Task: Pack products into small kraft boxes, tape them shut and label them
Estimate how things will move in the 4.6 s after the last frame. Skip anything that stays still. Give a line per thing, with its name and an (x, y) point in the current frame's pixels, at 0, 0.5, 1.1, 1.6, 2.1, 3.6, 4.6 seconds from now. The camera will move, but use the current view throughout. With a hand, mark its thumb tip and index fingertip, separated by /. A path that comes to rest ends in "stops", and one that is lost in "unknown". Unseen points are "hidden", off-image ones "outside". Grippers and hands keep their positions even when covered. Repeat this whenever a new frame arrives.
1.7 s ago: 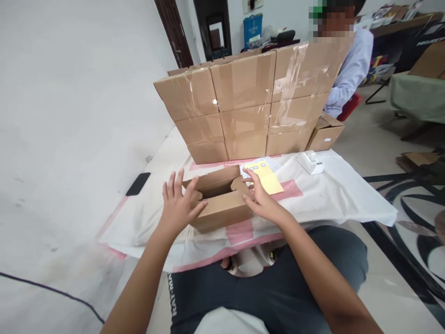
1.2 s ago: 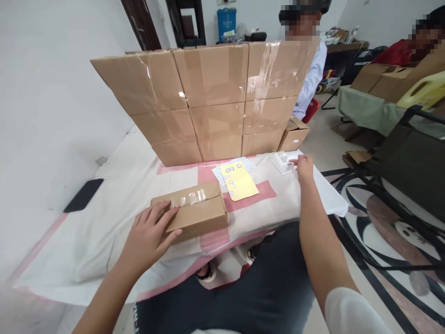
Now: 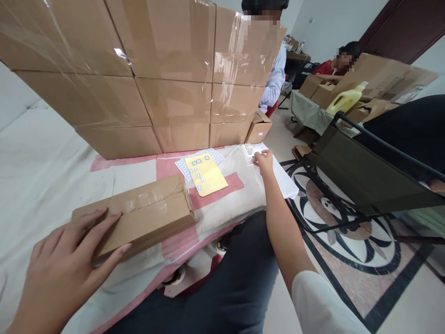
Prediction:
small kraft box: (138, 219) (137, 218) (137, 216) (138, 217) (137, 217) (139, 218) (112, 233)
strip of clear tape: hidden hidden hidden hidden hidden (256, 160) (214, 194)
left hand: (120, 241)/(116, 213) (121, 241)/(115, 216) (123, 239)/(117, 215) (123, 239)/(116, 215) (123, 240)/(114, 215) (122, 239)/(116, 214) (220, 193)/(215, 191)
right hand: (255, 154)/(263, 153) (263, 150)/(266, 157) (255, 146)/(254, 152) (256, 150)/(259, 155) (259, 151)/(263, 158) (257, 161)/(263, 162) (219, 195)/(236, 193)

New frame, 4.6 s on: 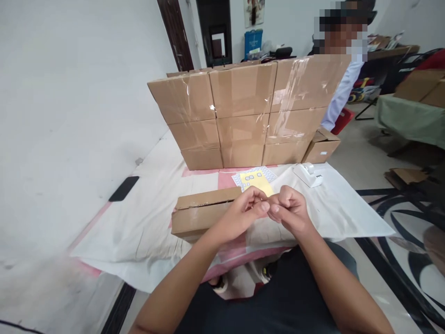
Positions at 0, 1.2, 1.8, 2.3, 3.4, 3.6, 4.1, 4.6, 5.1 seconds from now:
small kraft box: (203, 213) (198, 220) (200, 216) (204, 213) (213, 210) (209, 208) (204, 207) stops
yellow label sheet: (256, 181) (256, 181) (256, 181) (256, 181) (256, 181) (256, 181) (246, 191) (286, 208) (300, 224)
strip of clear tape: (268, 203) (183, 212) (177, 207) (180, 209) (190, 205) stops
left hand: (274, 202)/(268, 202) (187, 221)/(184, 208) (193, 222)/(182, 198) (193, 231)/(194, 215) (194, 226)/(198, 215) (186, 217)/(193, 210) (223, 255)/(228, 257) (272, 245)/(263, 224) (265, 238)/(263, 236)
right hand: (272, 206)/(288, 208) (192, 211)/(191, 215) (188, 209)/(184, 211) (189, 208)/(186, 212) (224, 166)/(228, 161) (268, 174)/(271, 177) (257, 203)/(261, 186) (285, 222)/(275, 206) (274, 240)/(269, 231)

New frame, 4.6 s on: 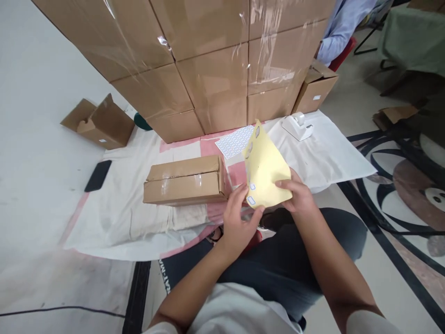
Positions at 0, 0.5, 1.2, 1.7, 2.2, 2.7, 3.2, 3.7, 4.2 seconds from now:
yellow label sheet: (266, 169) (278, 184) (261, 173) (254, 165) (245, 148) stops
small white label sticker: (251, 200) (244, 204) (246, 199) (254, 201) (248, 202) (236, 184) (225, 181) stops
left hand: (259, 207)/(248, 189) (251, 202)/(249, 200) (245, 201)/(248, 201) (250, 209)/(256, 209) (242, 205)/(234, 202) (224, 205)/(220, 201) (207, 196)/(204, 180) (208, 198)/(206, 183) (207, 196)/(207, 182)
right hand: (271, 182)/(262, 168) (259, 204)/(255, 194) (252, 191)/(250, 191) (251, 180)/(248, 179) (249, 182)/(251, 181) (240, 185)/(237, 188) (228, 184)/(226, 185) (225, 184)/(226, 174) (226, 191)/(221, 170)

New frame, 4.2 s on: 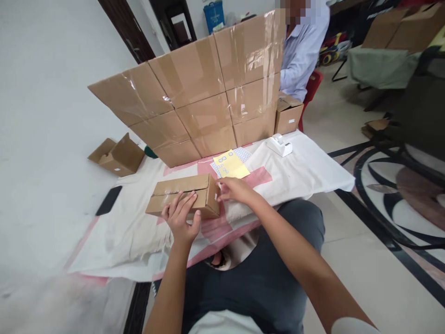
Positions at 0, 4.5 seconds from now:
small kraft box: (184, 198) (284, 115)
small kraft box: (120, 156) (110, 217)
green can: (150, 152) (166, 174)
left hand: (197, 209)/(197, 197) (152, 238)/(140, 201)
right hand: (217, 206)/(213, 186) (167, 202)/(145, 174)

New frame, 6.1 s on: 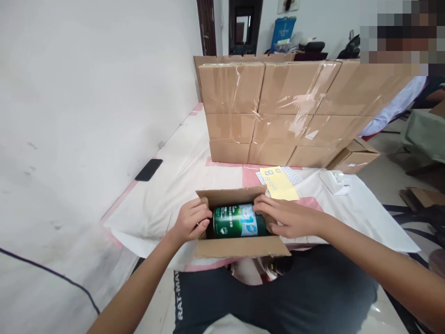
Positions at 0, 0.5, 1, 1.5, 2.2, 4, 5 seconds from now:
small kraft box: (238, 225) (238, 219) (224, 228) (216, 224) (215, 216) (220, 210) (220, 213)
green can: (238, 222) (254, 224) (236, 227) (227, 223) (219, 215) hidden hidden
left hand: (207, 220)/(210, 221) (242, 227)/(255, 209) (224, 232)/(238, 212) (219, 234)/(238, 208) (166, 216)/(190, 212) (203, 213)/(208, 206) (205, 212)/(209, 207)
right hand: (273, 223)/(256, 216) (270, 222)/(255, 207) (257, 228)/(247, 212) (259, 232)/(255, 216) (253, 245)/(240, 222) (345, 184)/(346, 189) (341, 194)/(355, 198)

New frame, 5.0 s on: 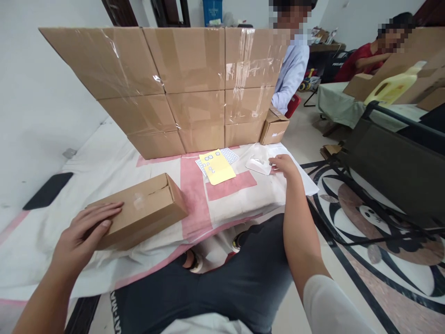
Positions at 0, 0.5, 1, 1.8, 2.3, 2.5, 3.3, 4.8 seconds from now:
small kraft box: (139, 213) (140, 213) (140, 212) (141, 214) (120, 213) (120, 213) (120, 213) (131, 213)
strip of clear tape: hidden hidden hidden (269, 173) (235, 175) (195, 189) (80, 234) (114, 204)
left hand: (111, 220)/(120, 212) (111, 220)/(119, 213) (113, 220)/(120, 212) (113, 216)/(122, 211) (133, 209)/(132, 207) (185, 209)/(178, 195) (68, 226)/(81, 231) (113, 203)/(125, 200)
right hand: (267, 161)/(275, 161) (271, 164)/(284, 163) (275, 166)/(288, 168) (266, 170)/(272, 171) (238, 172)/(254, 181) (204, 191)/(222, 200) (157, 191)/(166, 189) (133, 215)/(132, 196)

